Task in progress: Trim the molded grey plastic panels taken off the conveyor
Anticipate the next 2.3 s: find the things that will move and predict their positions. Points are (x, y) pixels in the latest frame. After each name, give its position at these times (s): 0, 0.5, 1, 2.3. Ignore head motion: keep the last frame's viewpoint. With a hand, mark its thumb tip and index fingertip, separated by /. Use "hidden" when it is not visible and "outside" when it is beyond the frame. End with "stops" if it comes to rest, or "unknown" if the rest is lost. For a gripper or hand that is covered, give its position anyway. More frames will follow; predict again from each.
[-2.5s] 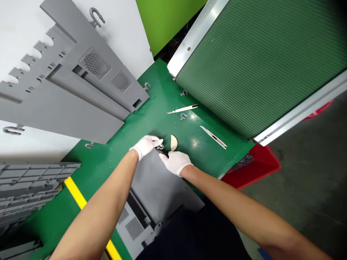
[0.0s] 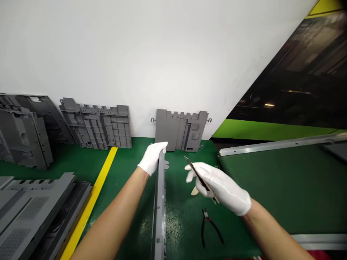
grey molded plastic panel: (160, 209) (152, 211) (150, 215) (152, 221)
white utility knife: (202, 181) (165, 156) (161, 158) (163, 160)
left hand: (167, 143)/(163, 153) (159, 142)/(160, 153) stops
right hand: (197, 171)/(189, 176) (160, 153)/(169, 162) (158, 156)/(170, 161) (159, 159)/(173, 163)

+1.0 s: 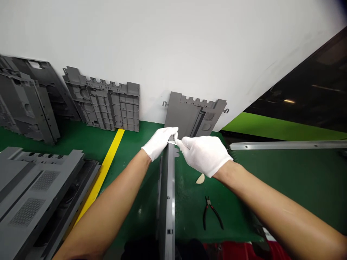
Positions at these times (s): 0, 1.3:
grey molded plastic panel: (168, 202) (170, 209)

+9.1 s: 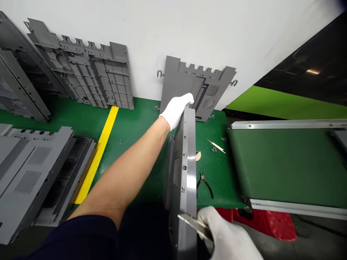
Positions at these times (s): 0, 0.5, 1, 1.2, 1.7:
grey molded plastic panel: (184, 182) (182, 174) stops
white utility knife: hidden (199, 129) (194, 113) stops

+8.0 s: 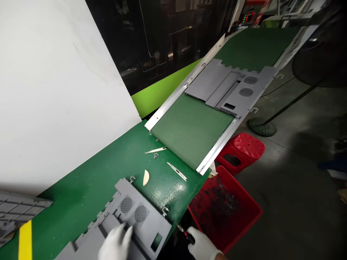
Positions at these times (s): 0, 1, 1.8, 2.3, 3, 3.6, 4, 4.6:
red and black cutting pliers: (186, 234) (175, 226) (173, 223) (173, 221) (173, 221) (172, 221) (187, 226) (180, 233)
right hand: (192, 245)/(188, 241) (181, 231)/(181, 232) (177, 229)/(179, 231) (178, 227)/(179, 228) (176, 229)/(178, 227) (176, 227)/(178, 228) (181, 231)/(184, 238) (178, 236)/(179, 247)

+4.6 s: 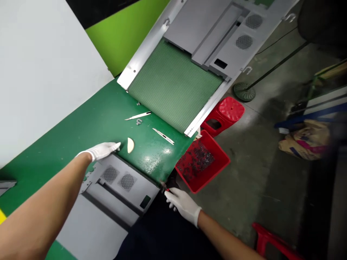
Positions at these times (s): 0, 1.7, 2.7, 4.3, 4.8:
grey molded plastic panel: hidden (102, 217) (102, 216) (83, 208) (94, 207)
red and black cutting pliers: (167, 189) (129, 163) (128, 162) (179, 180) (173, 174)
right hand: (166, 192)/(166, 199) (126, 167)/(135, 171) (125, 165)/(135, 168) (180, 183)/(178, 194) (174, 175)/(174, 186)

